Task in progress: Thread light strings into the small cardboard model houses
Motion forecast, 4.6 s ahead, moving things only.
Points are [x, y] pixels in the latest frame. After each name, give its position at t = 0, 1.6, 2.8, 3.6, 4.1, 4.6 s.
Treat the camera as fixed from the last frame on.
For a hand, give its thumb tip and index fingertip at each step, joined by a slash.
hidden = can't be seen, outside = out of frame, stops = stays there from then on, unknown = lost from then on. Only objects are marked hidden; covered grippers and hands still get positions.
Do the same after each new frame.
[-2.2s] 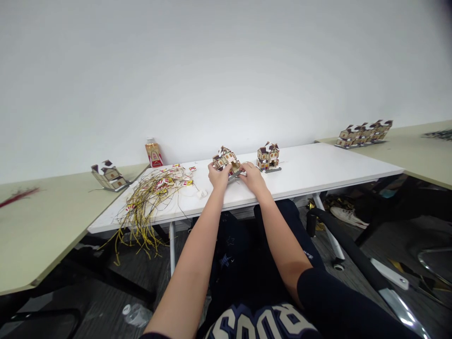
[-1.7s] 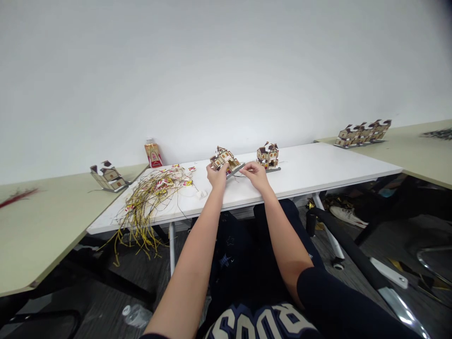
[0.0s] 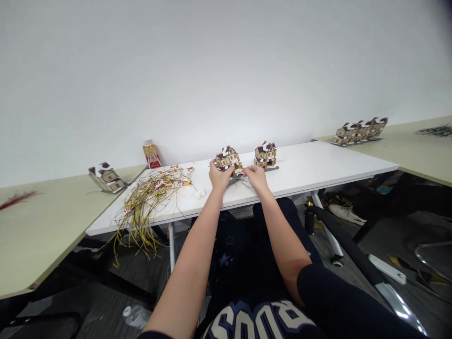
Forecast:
small cardboard model house: [228, 161] [232, 163] [232, 163] [182, 149] [116, 180] [35, 218]
light string with red and yellow tag: [239, 172] [240, 168] [239, 166] [194, 154] [134, 182] [58, 219]
left hand: [232, 167]/[218, 159] [239, 170]/[224, 160] [237, 171]/[225, 159] [189, 157]/[163, 153] unknown
right hand: [243, 169]/[243, 172] [245, 168]/[244, 171] [240, 166]/[241, 170] [255, 165]/[253, 165] [257, 166]/[254, 167] [187, 184]/[191, 182]

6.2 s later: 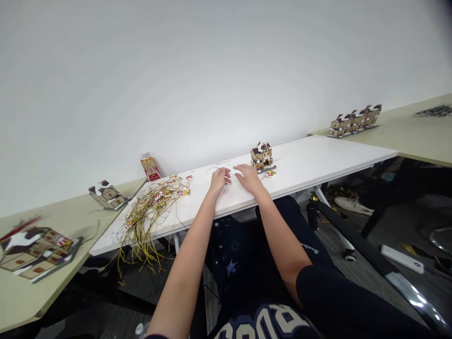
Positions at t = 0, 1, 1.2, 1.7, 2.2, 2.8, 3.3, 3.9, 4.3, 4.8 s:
small cardboard model house: [262, 157] [258, 159] [240, 167] [227, 172] stops
left hand: [226, 166]/[230, 171] [225, 172]/[225, 169] [229, 174]/[222, 167] [237, 181]/[217, 165] [228, 173]/[212, 166] [231, 175]/[214, 165] stops
right hand: [238, 173]/[232, 169] [250, 166]/[252, 167] [242, 173]/[245, 174] [245, 167]/[246, 172] [253, 164]/[252, 171] [245, 172]/[244, 175] [240, 179]/[235, 180] [244, 184]/[238, 180] [237, 188]/[237, 180] [244, 184]/[238, 179]

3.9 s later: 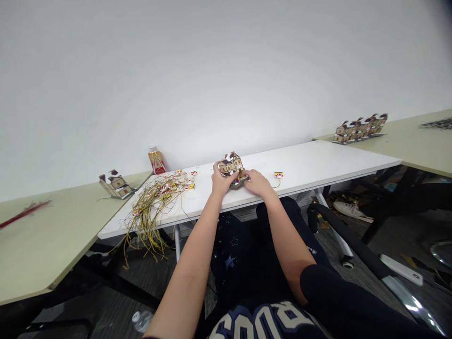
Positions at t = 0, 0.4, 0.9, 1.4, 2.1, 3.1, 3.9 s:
light string with red and yellow tag: [278, 176] [278, 175] [278, 176] [277, 176] [252, 169] [250, 173] [250, 174]
right hand: [247, 181]/[241, 177] [240, 184]/[241, 177] [248, 181]/[241, 176] [248, 177]/[245, 177] [256, 161]/[261, 166] [248, 174]/[251, 171] [250, 176]/[251, 176]

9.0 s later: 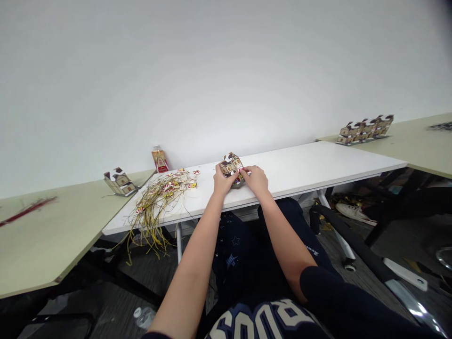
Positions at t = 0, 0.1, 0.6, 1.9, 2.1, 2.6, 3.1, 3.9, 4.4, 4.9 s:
left hand: [238, 172]/[225, 163] [238, 173]/[226, 163] [238, 175]/[226, 164] [243, 182]/[230, 163] [244, 182]/[231, 163] stops
right hand: [241, 170]/[242, 170] [241, 170]/[242, 171] [241, 171]/[242, 172] [247, 181]/[247, 180] [247, 180]/[248, 179] [250, 179]/[248, 177] [246, 180]/[248, 179] stops

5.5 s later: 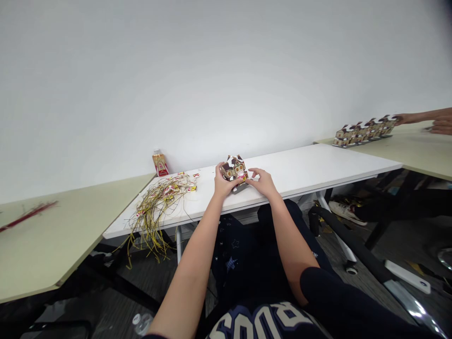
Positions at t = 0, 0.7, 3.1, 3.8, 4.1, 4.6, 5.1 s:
small cardboard model house: [234, 171] [235, 171] hidden [65, 226] stops
light string with red and yellow tag: [241, 175] [240, 175] hidden [85, 223] stops
bundle of yellow light strings: [159, 201] [159, 201] [159, 201] [164, 198] [167, 195] [174, 192] [181, 192]
right hand: [245, 180]/[248, 171] [241, 182]/[244, 174] [276, 159]/[273, 158] [276, 162]/[274, 160] [271, 165]/[270, 163] [263, 167]/[263, 165] [263, 167]/[263, 165]

